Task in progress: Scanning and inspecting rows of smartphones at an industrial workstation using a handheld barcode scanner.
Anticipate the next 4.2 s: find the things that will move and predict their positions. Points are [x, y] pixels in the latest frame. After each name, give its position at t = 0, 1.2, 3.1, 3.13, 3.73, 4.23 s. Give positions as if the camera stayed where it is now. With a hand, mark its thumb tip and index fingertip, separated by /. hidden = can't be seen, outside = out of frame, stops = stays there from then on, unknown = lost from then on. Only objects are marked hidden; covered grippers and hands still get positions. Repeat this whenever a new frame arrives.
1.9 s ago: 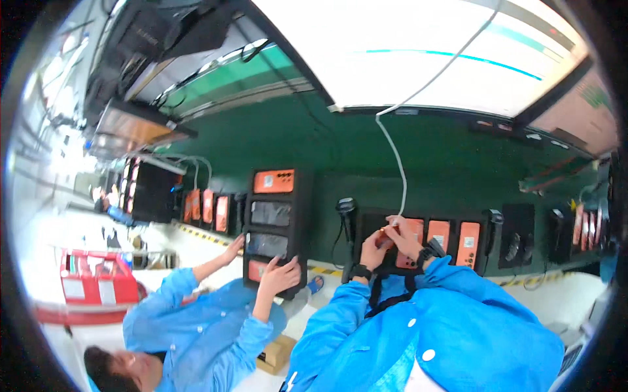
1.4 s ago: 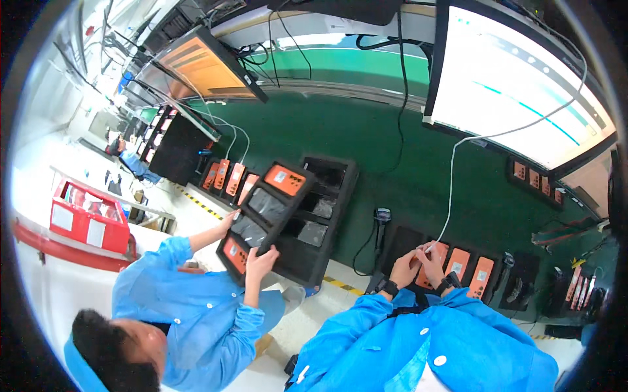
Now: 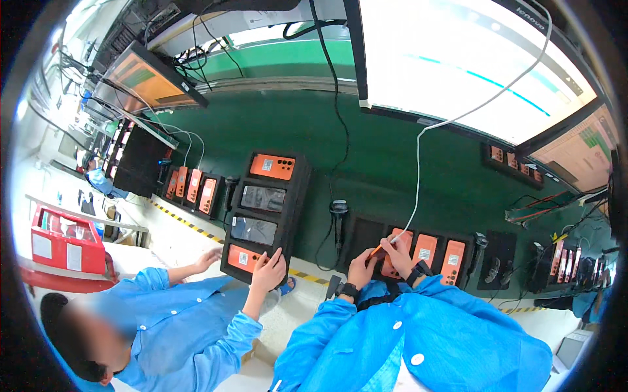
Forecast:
white USB cable: [424, 129] [421, 140] [465, 147] [464, 148] [438, 131] [469, 100]
black foam tray with two orange phones: [259, 216] [248, 195] [269, 216] stops
left hand: [375, 258]/[376, 249] [255, 233]/[241, 208] [369, 256]/[367, 249] [369, 257]/[367, 249] [377, 252]/[377, 243] [362, 234]/[361, 229]
right hand: [383, 242]/[385, 244] [378, 241]/[383, 245] [413, 241]/[405, 243] [412, 242]/[403, 243] [389, 247]/[387, 244] [388, 253]/[392, 242]

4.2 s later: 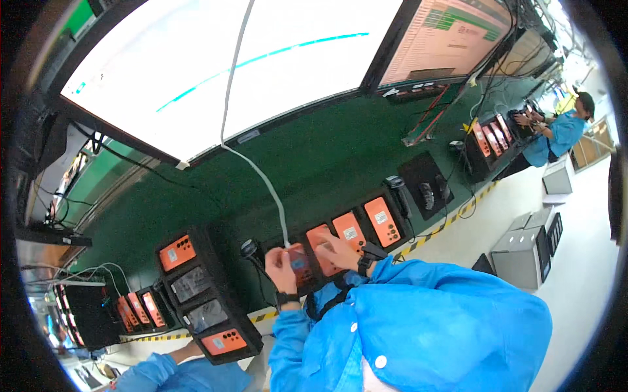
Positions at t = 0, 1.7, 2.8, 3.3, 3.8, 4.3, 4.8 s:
orange smartphone: [299, 264] [290, 254] stops
orange smartphone: [382, 221] [382, 221] [390, 221] [395, 223] [394, 229] [390, 222] [395, 222]
black barcode scanner: [398, 191] [403, 205] [398, 180] stops
black USB cable: hidden [440, 162] [432, 217] [441, 190] [418, 184] [391, 176] [409, 171]
left hand: [285, 254]/[281, 250] [361, 245]/[355, 233] [389, 223]/[385, 215] [393, 227]/[389, 220] stops
right hand: [318, 254]/[316, 242] [402, 221]/[402, 212] [417, 272]/[416, 275] [406, 207]/[402, 209] [368, 185]/[366, 173] [387, 203]/[388, 204] [396, 219]/[396, 216]

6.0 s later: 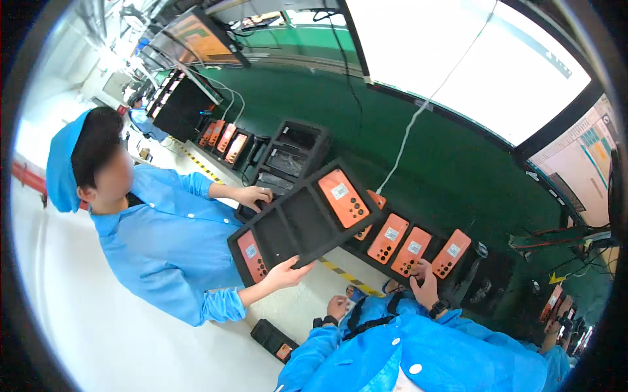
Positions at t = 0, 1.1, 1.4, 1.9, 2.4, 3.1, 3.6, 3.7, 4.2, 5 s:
left hand: [348, 302]/[346, 298] [334, 280]/[339, 279] [360, 285]/[360, 279] [348, 301]/[348, 297] [340, 346]/[343, 345] outside outside/[173, 379] [174, 391]/[161, 379] [143, 364]/[137, 357] [98, 241]/[98, 238]
right hand: [415, 277]/[421, 261] [396, 242]/[403, 233] [388, 252]/[399, 236] [375, 259]/[382, 246] [375, 255]/[378, 245] [372, 270]/[374, 265] [335, 277]/[336, 274] [330, 284]/[331, 280] [299, 293]/[303, 290] [210, 247]/[213, 245]

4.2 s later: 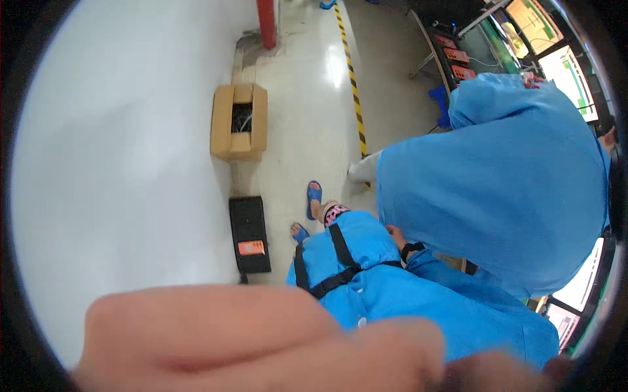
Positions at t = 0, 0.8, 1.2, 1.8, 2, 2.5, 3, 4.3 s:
white USB cable: hidden [517, 62] [517, 62] [517, 62] [517, 62] [520, 59] [541, 128] [523, 62]
white USB cable: hidden [503, 83] [503, 83] [503, 83] [503, 83] [480, 33] [468, 5] [514, 28]
left hand: [385, 371]/[382, 344] outside outside [462, 55]/[463, 56] [464, 63]/[461, 62] [468, 53]/[467, 55] [450, 41]/[445, 38] outside
right hand: [385, 231]/[385, 229] [347, 95]/[347, 96] [393, 123]/[395, 127] [473, 81]/[476, 88] [476, 81]/[477, 87] [474, 80]/[474, 83] [475, 119]/[470, 127] [435, 20]/[436, 21]

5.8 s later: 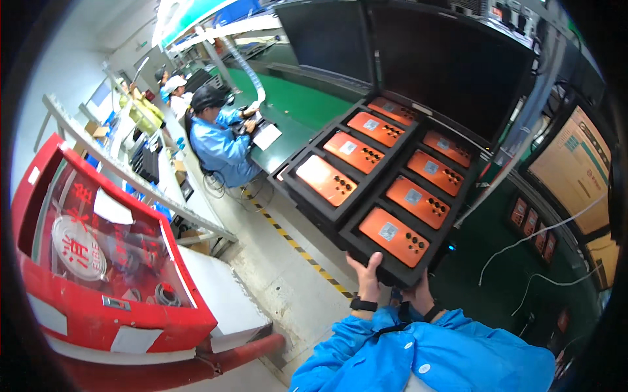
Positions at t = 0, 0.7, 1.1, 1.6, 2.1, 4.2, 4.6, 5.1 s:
white USB cable: [535, 234] [535, 234] [535, 234] [535, 234] [535, 234] [517, 226] [548, 250] [571, 262]
black foam tray of four orange phones: [424, 191] [369, 268] [356, 285] [386, 313] [476, 336] [498, 304] stops
orange smartphone: [394, 236] [321, 316] [306, 325] [311, 328] [432, 311] [477, 285] [477, 285] [482, 285]
orange smartphone: [447, 148] [411, 214] [402, 241] [450, 294] [507, 354] [521, 319] stops
barcode scanner with blue light: [448, 251] [448, 251] [448, 251] [448, 251] [448, 251] [459, 285] [440, 272] [454, 256]
left hand: [377, 255]/[352, 248] [298, 335]/[299, 317] [290, 333]/[299, 317] [279, 311]/[292, 306] [395, 291]/[395, 280] [453, 305]/[447, 295] [436, 284]/[430, 271] [476, 286]/[481, 266]
right hand: [425, 267]/[406, 265] [457, 257]/[451, 260] [425, 213]/[410, 212] [468, 272]/[450, 261] [506, 360]/[498, 348] [463, 258]/[468, 258] [508, 261]/[507, 264] [513, 275]/[509, 277]

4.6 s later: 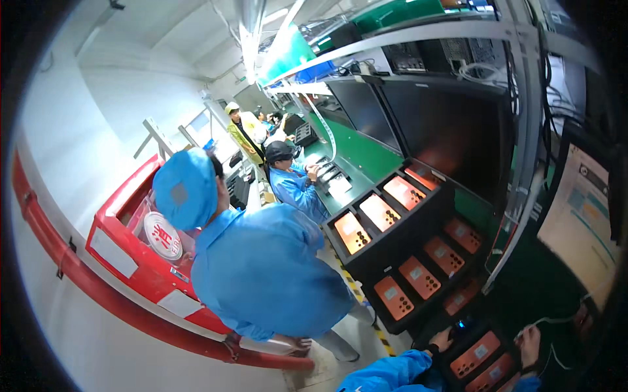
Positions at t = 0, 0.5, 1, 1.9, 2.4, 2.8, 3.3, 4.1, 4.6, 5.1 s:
white USB cable: [559, 320] [572, 340] [563, 331] [566, 323] [565, 318] [573, 283] stops
orange smartphone: [475, 355] [482, 348] [491, 348] [491, 353] [497, 335] [493, 333] [488, 331] stops
barcode scanner with blue light: [457, 328] [467, 312] stops
left hand: [452, 340]/[451, 325] [486, 349]/[496, 329] [487, 350]/[500, 323] [490, 361]/[501, 332] [498, 344]/[509, 316] [491, 360]/[502, 338] [485, 376]/[503, 360] outside/[506, 391] outside/[511, 388] outside
right hand: [526, 328]/[525, 331] [520, 344]/[516, 346] [510, 333]/[509, 332] [505, 343]/[506, 343] [529, 360]/[527, 355] outside outside outside [532, 365]/[534, 366] outside

